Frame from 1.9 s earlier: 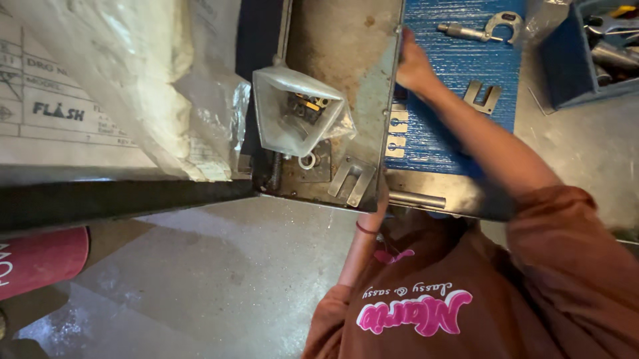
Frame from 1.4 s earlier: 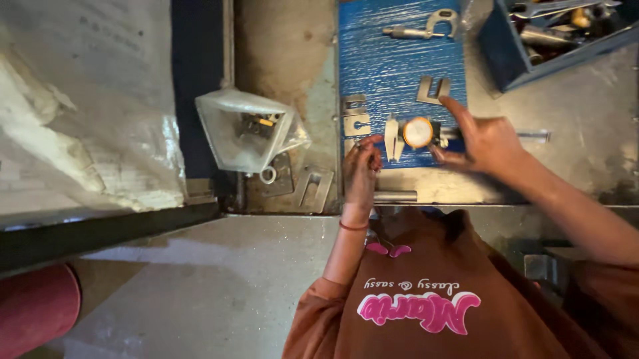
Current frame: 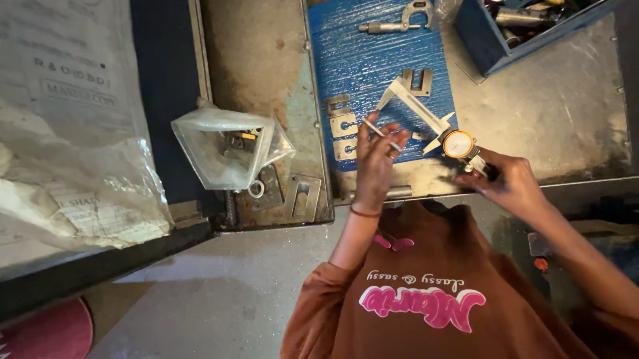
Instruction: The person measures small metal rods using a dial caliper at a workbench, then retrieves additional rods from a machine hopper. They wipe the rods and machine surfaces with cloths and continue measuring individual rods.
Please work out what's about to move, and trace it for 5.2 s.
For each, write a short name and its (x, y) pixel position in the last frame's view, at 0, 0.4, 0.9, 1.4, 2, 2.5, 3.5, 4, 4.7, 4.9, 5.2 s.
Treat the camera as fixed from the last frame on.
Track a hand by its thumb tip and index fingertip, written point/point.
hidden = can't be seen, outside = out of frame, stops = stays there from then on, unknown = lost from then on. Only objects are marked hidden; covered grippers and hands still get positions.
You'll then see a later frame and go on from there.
dial caliper: (447, 135) (453, 143) (457, 143) (460, 143) (459, 144) (454, 144) (455, 145) (461, 145) (464, 144) (472, 144) (455, 151)
small metal rod: (382, 135) (401, 138) (404, 142) (407, 142) (404, 144) (401, 144) (402, 146) (404, 147) (407, 149) (415, 154) (406, 150)
left hand: (385, 132)/(377, 114) (412, 141)/(393, 107) (409, 146)/(397, 111) (416, 146)/(405, 119) (411, 147)/(394, 112) (410, 147)/(388, 110) (411, 149)/(395, 114) (417, 151)/(400, 117) (419, 151)/(404, 116) (423, 155)/(408, 119) (416, 151)/(407, 122)
right hand: (463, 178)/(472, 159) (468, 179)/(478, 151) (463, 179)/(477, 154) (465, 176)/(482, 161) (468, 177)/(480, 160) (462, 180)/(473, 159) (462, 178)/(480, 167) (468, 177)/(483, 158) (473, 175)/(488, 162) (473, 174)/(498, 174) (471, 184)/(476, 164)

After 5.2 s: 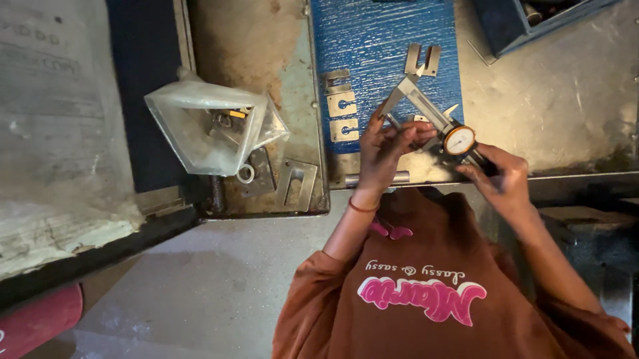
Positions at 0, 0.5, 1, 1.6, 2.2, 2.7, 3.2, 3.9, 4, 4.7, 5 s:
dial caliper: (450, 131) (453, 129) (461, 131) (470, 127) (468, 126) (460, 132) (460, 139) (472, 142) (474, 144) (476, 143) (469, 138)
small metal rod: (399, 129) (396, 128) (402, 132) (408, 133) (409, 132) (401, 134) (402, 136) (414, 141) (416, 142) (410, 154) (405, 146)
left hand: (411, 130)/(403, 99) (404, 127)/(394, 92) (412, 131)/(410, 105) (420, 134)/(406, 103) (417, 134)/(399, 100) (413, 138)/(396, 103) (412, 140)/(396, 106) (420, 148)/(409, 115) (423, 150)/(411, 118) (423, 153)/(407, 128) (419, 146)/(402, 121)
right hand: (463, 166)/(470, 145) (464, 162)/(480, 143) (468, 158)/(491, 146) (475, 156)/(498, 139) (472, 157)/(495, 138) (469, 162)/(488, 144) (466, 165)/(489, 155) (473, 160)/(496, 152) (476, 160)/(497, 150) (475, 164)/(506, 152) (468, 164)/(500, 147)

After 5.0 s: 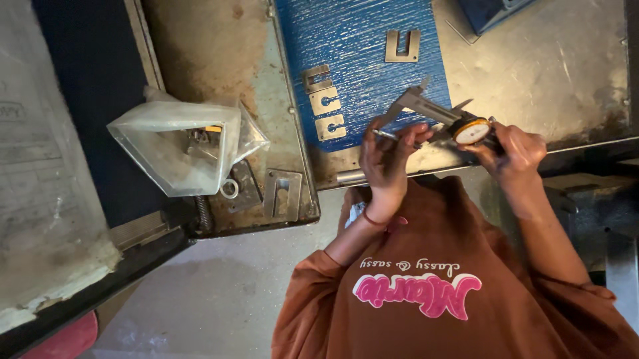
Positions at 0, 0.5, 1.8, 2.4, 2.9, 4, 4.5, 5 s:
dial caliper: (459, 122) (461, 124) (460, 123) (455, 117) (439, 137) hidden hidden hidden
small metal rod: (395, 138) (403, 137) (393, 132) (392, 130) (372, 118) (294, 258) outside outside
left hand: (409, 136)/(390, 113) (411, 142)/(398, 109) (406, 132)/(390, 112) (403, 129)/(385, 112) (346, 116)/(373, 105) (279, 264)/(284, 262) outside outside
right hand: (462, 148)/(492, 128) (458, 152)/(478, 140) (466, 143)/(490, 126) (465, 141)/(485, 119) (469, 146)/(480, 127) (263, 17)/(256, 2) unknown

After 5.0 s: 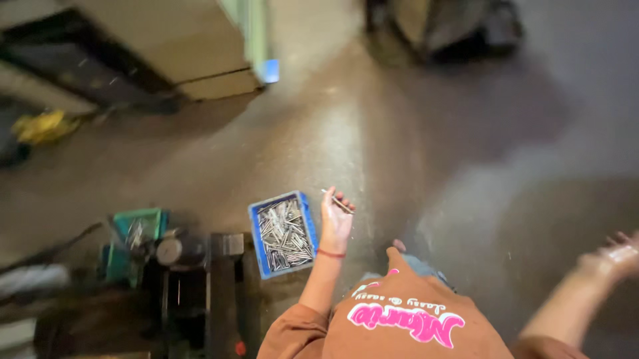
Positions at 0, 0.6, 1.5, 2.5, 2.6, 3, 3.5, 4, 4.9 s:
small metal rod: (338, 201) (260, 135) (209, 79) hidden hidden hidden hidden hidden hidden
left hand: (330, 189)/(335, 194) (244, 128)/(249, 131) (194, 77)/(201, 77) (70, 204)/(81, 194) (60, 221)/(90, 224) outside/(29, 225) outside outside outside
right hand: (633, 219)/outside (317, 17)/(315, 16) (208, 1)/(206, 6) (50, 103)/(45, 105) (34, 102)/(30, 104) outside outside outside outside

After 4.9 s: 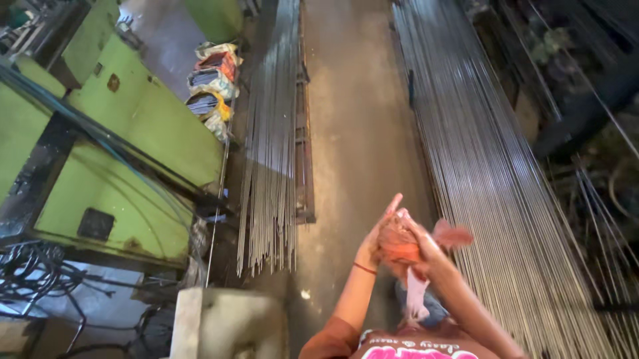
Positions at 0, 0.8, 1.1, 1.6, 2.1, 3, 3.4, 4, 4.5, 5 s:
orange cloth: (404, 244) (382, 82) (453, 67) (473, 33) (476, 46) (472, 36) (492, 16) (484, 50) (500, 19) (526, 21)
left hand: (388, 206)/(403, 194) (385, 90)/(395, 92) (441, 46)/(454, 49) (480, 11)/(490, 17) (479, 25)/(486, 43) (476, 16)/(478, 23) (481, 39)/(493, 26) (494, 63)/(495, 73) (489, 41)/(497, 34) (519, 3)/(525, 8)
right hand: (409, 215)/(396, 222) (409, 47)/(393, 57) (506, 30)/(495, 42) (506, 5)/(493, 15) (506, 34)/(491, 47) (499, 23)/(491, 32) (494, 27)/(482, 33) (453, 44)/(453, 50) outside outside

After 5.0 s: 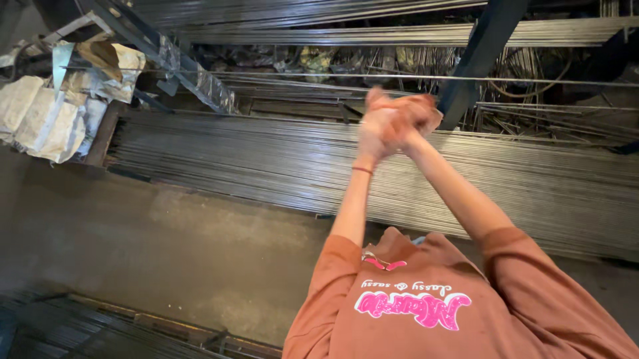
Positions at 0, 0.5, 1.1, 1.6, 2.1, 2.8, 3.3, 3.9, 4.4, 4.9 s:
orange cloth: (405, 116) (387, 125) (358, 161) (400, 114) (319, 134) (349, 150) (355, 147) (414, 140) (411, 150) (417, 151)
left hand: (395, 116)/(400, 112) (400, 124)/(381, 98) (395, 173)/(385, 168) (417, 132)/(382, 110) (322, 140)/(311, 134) (339, 146)/(329, 136) (347, 140)/(340, 133) (407, 128)/(411, 121) (402, 142)/(409, 138) (413, 146)/(418, 140)
right hand: (384, 105)/(365, 111) (395, 104)/(369, 102) (346, 170)/(341, 161) (394, 116)/(398, 91) (385, 92)/(341, 129) outside outside outside outside outside

